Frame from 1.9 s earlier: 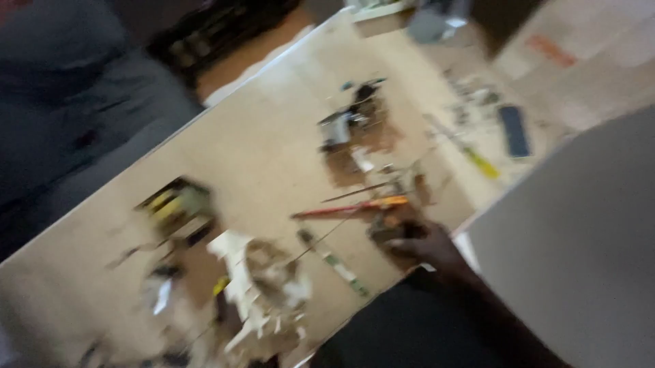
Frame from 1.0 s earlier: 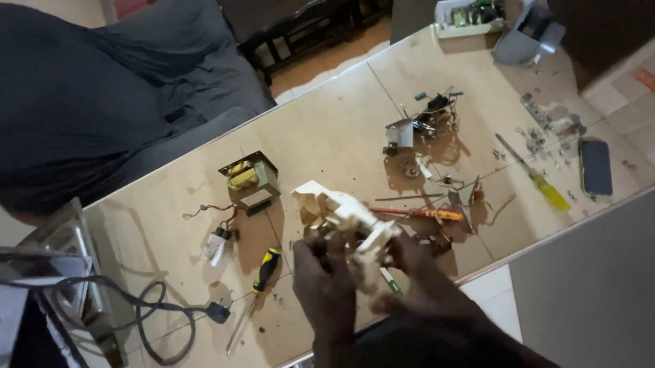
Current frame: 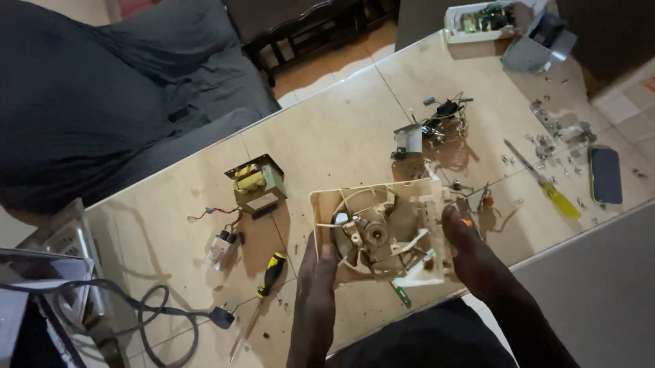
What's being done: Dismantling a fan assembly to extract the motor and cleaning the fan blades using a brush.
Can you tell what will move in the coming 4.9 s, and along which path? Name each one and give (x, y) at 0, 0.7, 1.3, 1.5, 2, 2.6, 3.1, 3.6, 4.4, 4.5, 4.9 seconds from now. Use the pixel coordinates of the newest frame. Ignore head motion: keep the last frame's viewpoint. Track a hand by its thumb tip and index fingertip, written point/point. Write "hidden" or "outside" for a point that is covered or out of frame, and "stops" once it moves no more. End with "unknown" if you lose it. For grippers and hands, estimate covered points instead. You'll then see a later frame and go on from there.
cream plastic fan housing: (379, 233) (372, 243) (365, 232) (367, 227) (367, 241) (375, 240) (369, 238) (361, 241) (375, 249) (374, 243) (363, 233)
translucent fan blade: (372, 232) (364, 242) (359, 230) (357, 232) (353, 246) (361, 238) hidden hidden hidden hidden hidden
small cylindrical metal motor rotor: (376, 234) (373, 241) (374, 232) (377, 230) (379, 241) (386, 242) (388, 240) (386, 242) (396, 258) (394, 254) (387, 236)
left hand: (325, 246)/(321, 225) (321, 261)/(312, 227) (325, 252)/(310, 218) (330, 245)/(321, 211) (326, 249)/(333, 215) (339, 255)/(330, 215) (359, 253)/(363, 248) (366, 258)/(347, 234) (369, 261)/(370, 254) (372, 257)/(372, 246) (364, 252)/(339, 230)
right hand: (449, 211)/(426, 222) (426, 235)/(439, 255) (407, 242)/(413, 201) (387, 248)/(378, 222) (381, 256)/(388, 231) (391, 252)/(387, 228) (397, 249)/(394, 227) (380, 252)/(389, 244) (413, 267)/(398, 274) (414, 260)/(398, 268) (389, 227)/(395, 239)

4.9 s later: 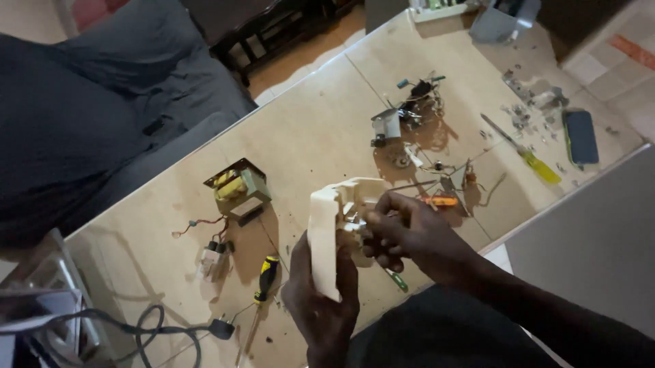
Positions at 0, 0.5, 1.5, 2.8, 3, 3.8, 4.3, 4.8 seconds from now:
cream plastic fan housing: (341, 230) (339, 237) (343, 242) (327, 232) (325, 232) (303, 229) (314, 239) (274, 233)
small cylindrical metal motor rotor: (366, 229) (364, 239) (356, 247) (348, 234) (350, 235) (327, 237) (340, 245) (300, 236)
left hand: (344, 249)/(317, 230) (338, 255)/(316, 233) (332, 251)/(328, 241) (326, 252)/(311, 233) (326, 253)/(302, 231) (304, 250)/(287, 236) (309, 253)/(301, 238) (269, 253)/(256, 241)
right hand: (366, 220)/(375, 230) (360, 246)/(367, 236) (367, 258)/(363, 248) (355, 270)/(358, 225) (360, 228)/(356, 230) (347, 248)/(338, 226) (349, 248)/(339, 245) (320, 226)/(313, 232)

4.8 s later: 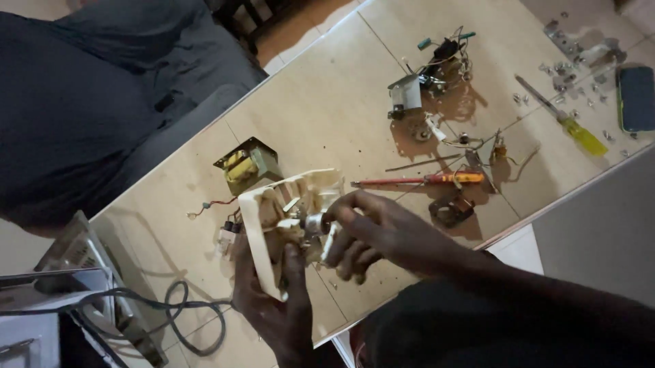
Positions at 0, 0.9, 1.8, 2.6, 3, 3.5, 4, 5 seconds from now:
cream plastic fan housing: (289, 225) (310, 221) (319, 228) (326, 227) (287, 239) (325, 243) (345, 228) (482, 131)
translucent fan blade: hidden hidden hidden hidden (283, 239) (319, 241) (334, 229) (309, 211)
small cylindrical metal motor rotor: (316, 224) (332, 221) (339, 224) (363, 259) (375, 277) stops
left hand: (284, 247)/(270, 234) (316, 242)/(284, 224) (320, 250)/(296, 223) (315, 247)/(303, 231) (279, 260)/(271, 249) (302, 266)/(290, 254) (314, 259)/(319, 230) (315, 250)/(317, 225)
right hand: (337, 218)/(330, 222) (334, 218)/(344, 224) (350, 233)/(353, 225) (374, 246)/(370, 249) (399, 197)/(396, 186) (399, 225)/(395, 217) (377, 221)/(378, 192) (517, 175)/(519, 155)

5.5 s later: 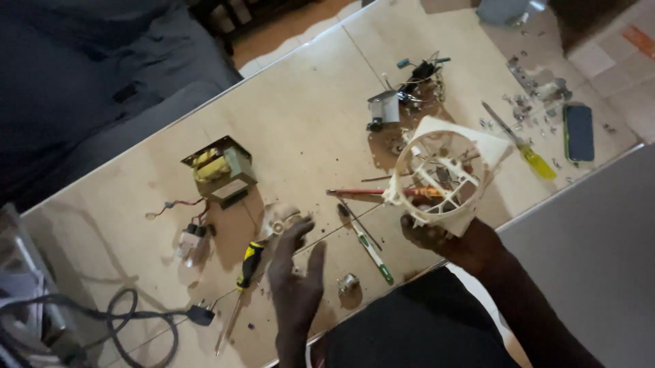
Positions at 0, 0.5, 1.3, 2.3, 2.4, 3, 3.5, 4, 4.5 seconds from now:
cream plastic fan housing: (443, 176) (328, 190) (301, 144) (302, 151) stops
small cylindrical metal motor rotor: (348, 284) (348, 284) (348, 284) (343, 259) (327, 246) (327, 236) stops
left hand: (317, 243)/(311, 225) (308, 212)/(320, 209) (285, 157)/(291, 173) (240, 302)/(239, 289) (238, 302)/(236, 290) (214, 339)/(208, 327) (244, 323)/(238, 313) (273, 285)/(268, 284) (270, 290)/(265, 285)
right hand: (440, 197)/(406, 201) (403, 211)/(384, 226) (418, 209)/(403, 207) (343, 275)/(335, 256) (332, 261)/(333, 244) (416, 208)/(417, 196) (532, 181)/(537, 174) (516, 162)/(519, 162) (509, 169)/(513, 169)

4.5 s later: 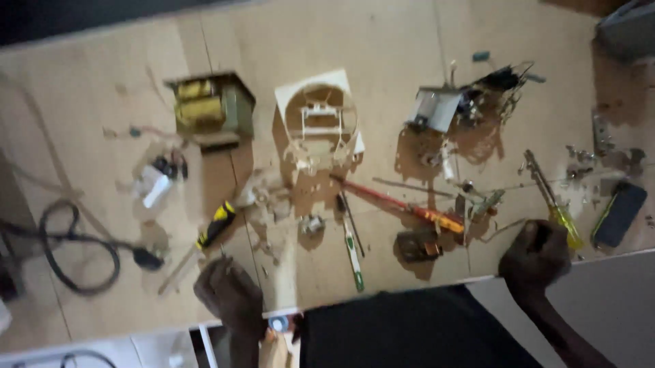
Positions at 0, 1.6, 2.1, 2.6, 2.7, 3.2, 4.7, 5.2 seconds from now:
right hand: (531, 226)/(535, 226) (542, 224)/(526, 234) (539, 222)/(530, 231) (514, 227)/(522, 240) (523, 227)/(525, 238) (533, 236)/(521, 253) (533, 231)/(527, 248) (517, 225)/(520, 254)

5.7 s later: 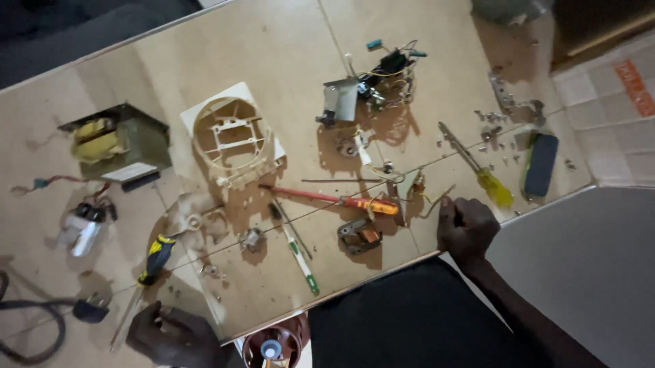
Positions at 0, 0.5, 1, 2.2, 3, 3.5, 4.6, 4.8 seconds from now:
left hand: (155, 342)/(152, 337) (155, 314)/(154, 309) (153, 320)/(151, 313) (151, 321)/(150, 314) (152, 322)/(150, 314) (153, 320)/(151, 314) (156, 316)/(154, 311) (148, 325)/(146, 318)

